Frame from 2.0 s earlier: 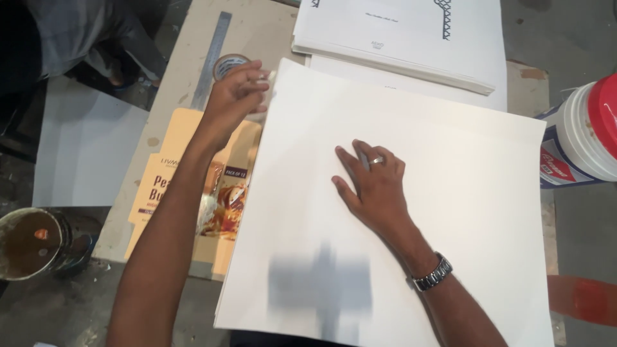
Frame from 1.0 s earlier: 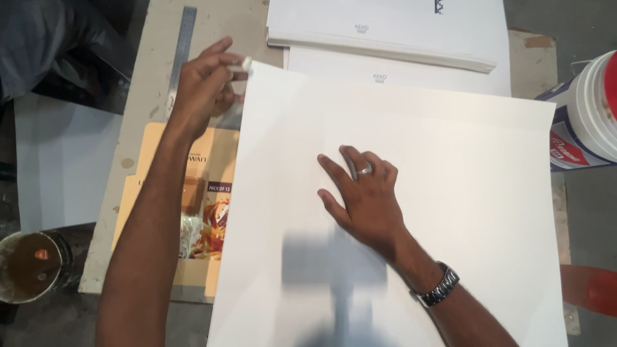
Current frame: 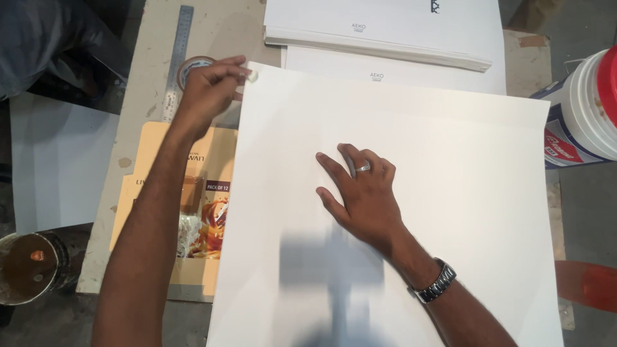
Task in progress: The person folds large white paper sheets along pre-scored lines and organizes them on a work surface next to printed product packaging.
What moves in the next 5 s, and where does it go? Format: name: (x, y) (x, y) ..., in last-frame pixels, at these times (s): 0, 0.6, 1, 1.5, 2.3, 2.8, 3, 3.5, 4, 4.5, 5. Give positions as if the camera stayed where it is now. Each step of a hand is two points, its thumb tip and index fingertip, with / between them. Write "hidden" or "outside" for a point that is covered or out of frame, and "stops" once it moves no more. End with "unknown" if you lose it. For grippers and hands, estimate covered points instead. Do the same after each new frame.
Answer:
left hand: (236, 85)/(248, 77) (225, 198)/(240, 192) (210, 309)/(228, 303) (199, 331)/(216, 323) (232, 89)/(249, 66) (235, 106)/(251, 99) (236, 159)/(246, 155) (225, 332)/(224, 331) outside/(220, 333) (225, 159)/(246, 147) (234, 82)/(255, 72)

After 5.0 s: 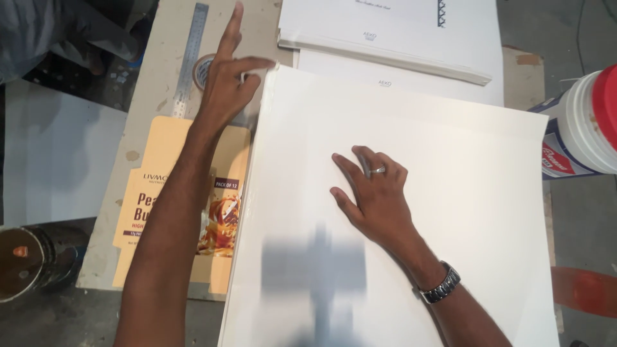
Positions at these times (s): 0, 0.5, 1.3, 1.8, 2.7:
large white paper sheet: (397, 222) (397, 222) (396, 236) (391, 219) (396, 233)
left hand: (250, 79)/(271, 71) (237, 243)/(250, 242) outside/(306, 309) (260, 120)/(264, 102) outside/(339, 307)
right hand: (333, 193)/(337, 161) (334, 193)/(337, 160) (338, 300)/(338, 256) outside/(341, 295) outside/(355, 303)

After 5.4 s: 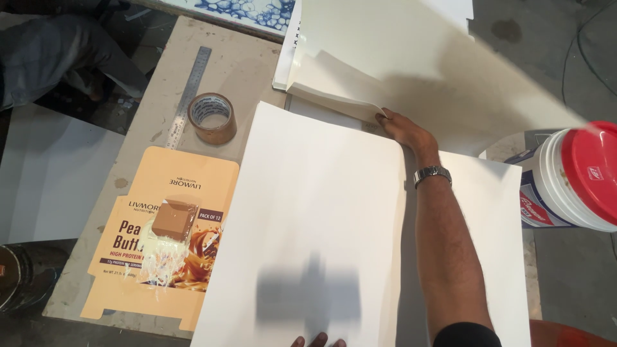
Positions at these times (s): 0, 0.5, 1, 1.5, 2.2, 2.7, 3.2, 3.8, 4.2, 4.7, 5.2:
large white paper sheet: (443, 67) (438, 60) (408, 20) hidden hidden hidden hidden hidden hidden hidden hidden
large white paper sheet: (371, 255) (371, 255) (371, 255) (371, 255) (371, 255) (371, 255) (373, 279) (377, 285) (390, 278) stops
stack of white sheets printed AMBER: (376, 63) (373, 59) (384, 84) stops
right hand: (380, 116)/(381, 111) (381, 112)/(381, 109) (393, 109)/(381, 99) (313, 231)/(313, 208) (303, 239)/(315, 207) (303, 239)/(315, 207) (303, 229)/(313, 199) (316, 163)/(332, 131) (309, 161)/(333, 131) (311, 161)/(335, 132) (319, 161)/(332, 140)

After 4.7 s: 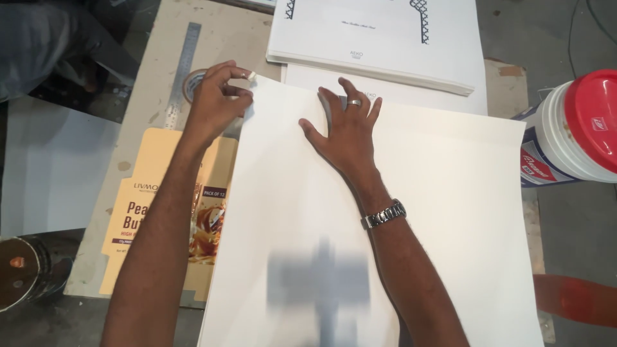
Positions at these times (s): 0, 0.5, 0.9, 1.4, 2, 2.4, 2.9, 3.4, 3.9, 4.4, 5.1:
left hand: (249, 98)/(250, 76) (247, 93)/(251, 81) (241, 85)/(253, 72) (242, 110)/(252, 104) (224, 191)/(237, 183) (207, 291)/(223, 283) (203, 346)/outside outside/(208, 344) outside (230, 97)/(248, 74) (240, 107)/(254, 99)
right hand: (302, 124)/(324, 92) (310, 123)/(322, 101) (313, 123)/(318, 120) (316, 123)/(319, 120) (308, 182)/(320, 142) (315, 180)/(327, 157) (317, 181)/(327, 155) (318, 181)/(329, 155) (316, 181)/(327, 154) (314, 187)/(326, 153) (314, 189)/(325, 156)

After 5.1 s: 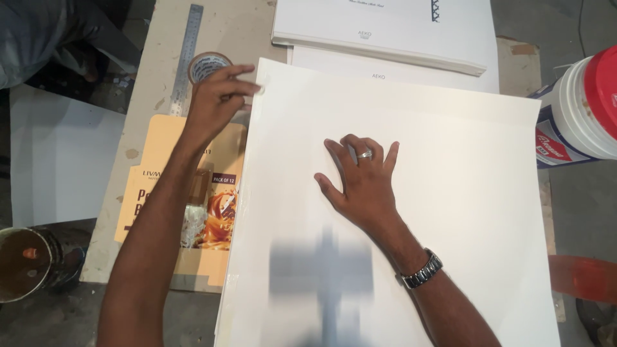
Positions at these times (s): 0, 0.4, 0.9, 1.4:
left hand: (243, 96)/(257, 88) (235, 198)/(243, 190) (217, 333)/(227, 333) outside
right hand: (319, 178)/(329, 145) (319, 176)/(331, 143) (324, 178)/(338, 153) (325, 202)/(337, 173)

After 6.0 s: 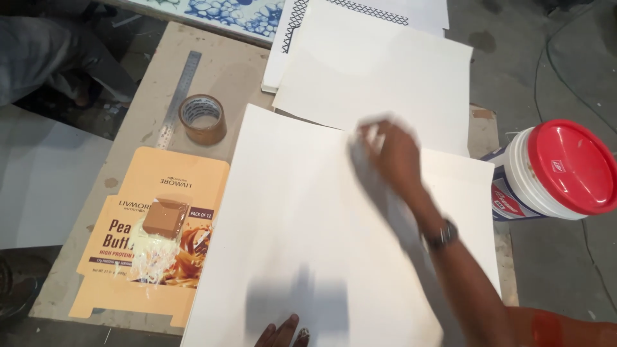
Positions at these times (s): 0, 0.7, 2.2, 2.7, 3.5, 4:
left hand: (302, 346)/(299, 329) (168, 285)/(154, 260) (179, 227)/(201, 203) (254, 114)/(262, 104) (247, 100)/(262, 97) (245, 119)/(257, 115)
right hand: (357, 142)/(361, 136) (314, 257)/(319, 232) (308, 258)/(320, 220) stops

